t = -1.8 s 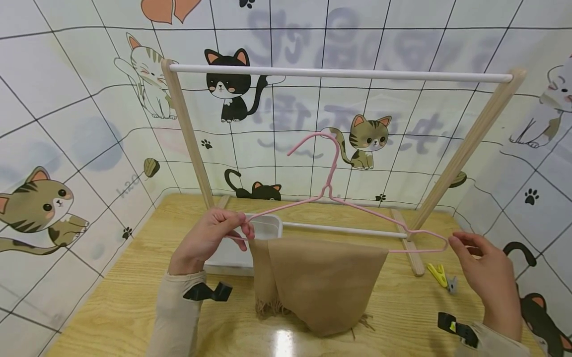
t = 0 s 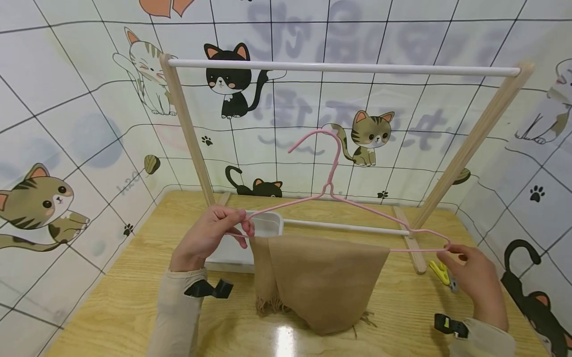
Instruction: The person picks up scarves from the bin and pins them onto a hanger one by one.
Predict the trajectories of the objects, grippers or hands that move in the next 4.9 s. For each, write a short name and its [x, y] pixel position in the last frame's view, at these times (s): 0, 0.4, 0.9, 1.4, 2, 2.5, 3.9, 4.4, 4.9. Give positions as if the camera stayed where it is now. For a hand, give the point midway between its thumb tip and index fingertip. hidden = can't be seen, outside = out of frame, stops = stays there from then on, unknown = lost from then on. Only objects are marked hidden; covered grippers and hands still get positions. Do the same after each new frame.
right hand: [447, 249] [446, 253] [443, 258] [439, 262] [437, 264] [440, 269] [449, 262] [453, 260] [457, 252]

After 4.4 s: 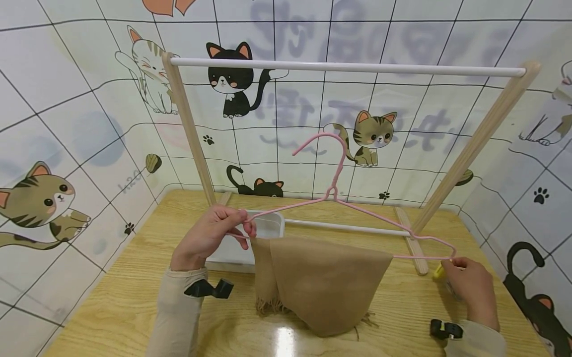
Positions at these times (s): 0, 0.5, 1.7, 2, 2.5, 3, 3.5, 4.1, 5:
yellow clothespin: [440, 271] [444, 267] [468, 245] [476, 239] [482, 232] [483, 225] [477, 220] [474, 215] [458, 213]
right hand: [456, 261] [460, 254] [476, 240] [487, 235] [492, 230] [497, 223] [493, 217] [490, 214] [472, 212]

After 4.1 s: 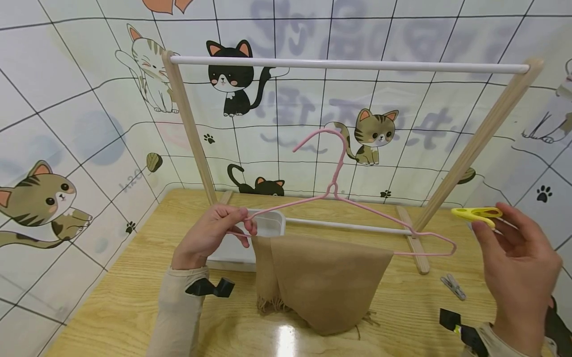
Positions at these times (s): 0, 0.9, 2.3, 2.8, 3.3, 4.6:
yellow clothespin: [476, 214] [459, 212] [437, 218] [415, 222] [389, 225] [335, 230]
right hand: [492, 213] [474, 211] [456, 217] [430, 221] [401, 223] [345, 231]

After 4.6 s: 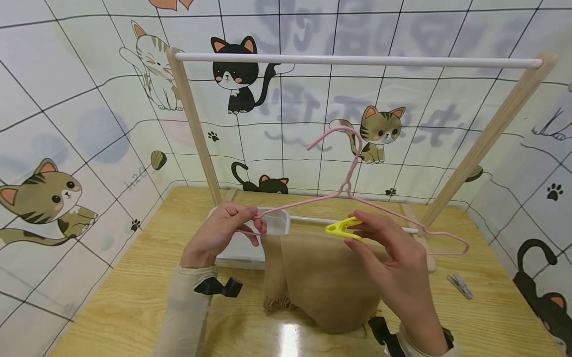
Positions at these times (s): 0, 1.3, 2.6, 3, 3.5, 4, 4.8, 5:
tan fringed scarf: [329, 278] [326, 279] [322, 279] [320, 280] [317, 281] stops
yellow clothespin: [343, 229] [309, 228] [288, 235] [284, 236] [281, 237] stops
right hand: [353, 229] [318, 227] [299, 234] [294, 235] [290, 235] [287, 236] stops

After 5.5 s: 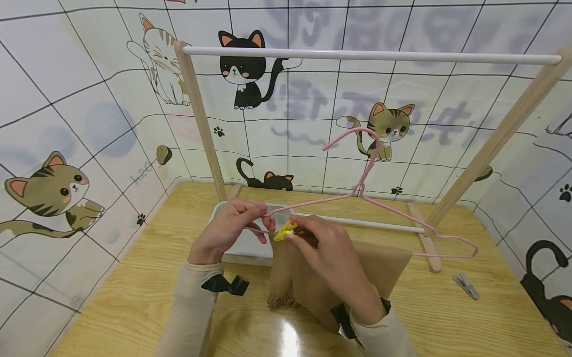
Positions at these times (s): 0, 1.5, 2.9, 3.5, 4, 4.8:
tan fringed scarf: [320, 281] [323, 279] [334, 275] stops
right hand: [290, 230] [298, 224] [343, 224] [378, 219] [402, 215] [436, 210]

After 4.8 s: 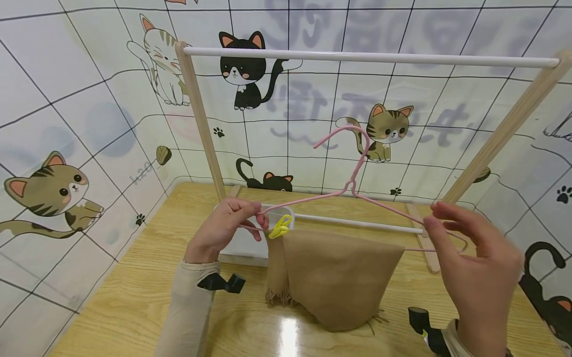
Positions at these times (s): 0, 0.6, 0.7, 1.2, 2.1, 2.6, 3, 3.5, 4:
right hand: [435, 211] [457, 211] [461, 210] [476, 211] [500, 217] [496, 221] [494, 224] stops

